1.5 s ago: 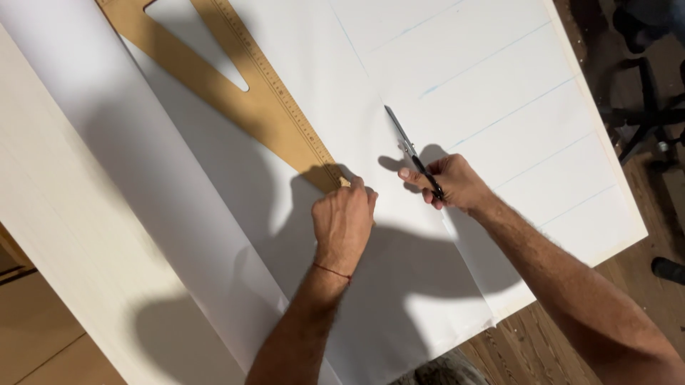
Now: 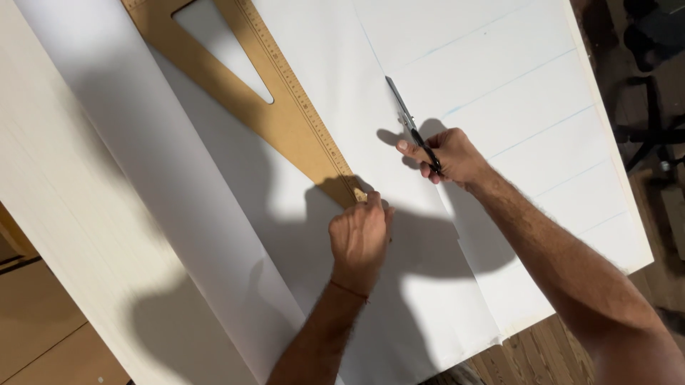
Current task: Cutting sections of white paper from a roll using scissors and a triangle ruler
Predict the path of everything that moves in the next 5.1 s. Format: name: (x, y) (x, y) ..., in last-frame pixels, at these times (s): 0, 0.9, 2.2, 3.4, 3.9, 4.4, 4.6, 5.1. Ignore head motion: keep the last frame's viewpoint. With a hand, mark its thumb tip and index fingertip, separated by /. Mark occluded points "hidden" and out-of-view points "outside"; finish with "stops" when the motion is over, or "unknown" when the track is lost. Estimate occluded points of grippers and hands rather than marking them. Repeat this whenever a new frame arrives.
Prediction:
black-handled metal scissors: (412, 125) (399, 96) (376, 42) outside outside outside outside outside
left hand: (390, 209)/(373, 200) (391, 212)/(372, 200) (458, 296)/(480, 234) (450, 306)/(479, 234) (447, 314)/(480, 231) (451, 268)/(482, 236) (464, 241)/(482, 235) (463, 228)/(478, 242)
right hand: (402, 149)/(421, 162) (393, 128)/(407, 138) (356, 59)/(384, 89) (332, 2)/(364, 32) outside/(354, 12) outside outside outside

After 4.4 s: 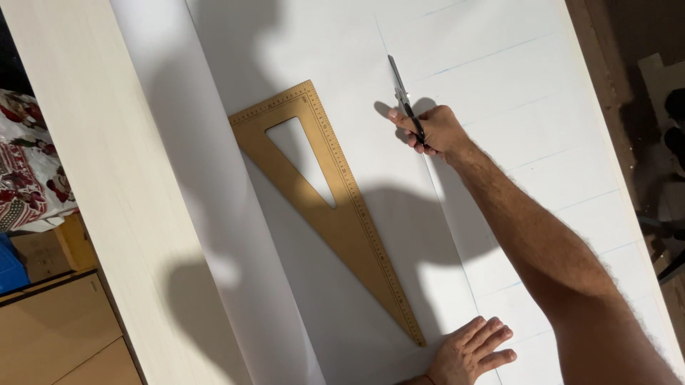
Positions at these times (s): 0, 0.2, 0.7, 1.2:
black-handled metal scissors: (407, 103) (400, 96) (390, 78) (383, 60)
left hand: (478, 380)/(513, 356) (493, 352)/(512, 355) (492, 334)/(508, 360) (492, 334)/(502, 338)
right hand: (386, 113)/(409, 134) (381, 106)/(406, 128) (368, 85)/(393, 107) (365, 70)/(385, 88)

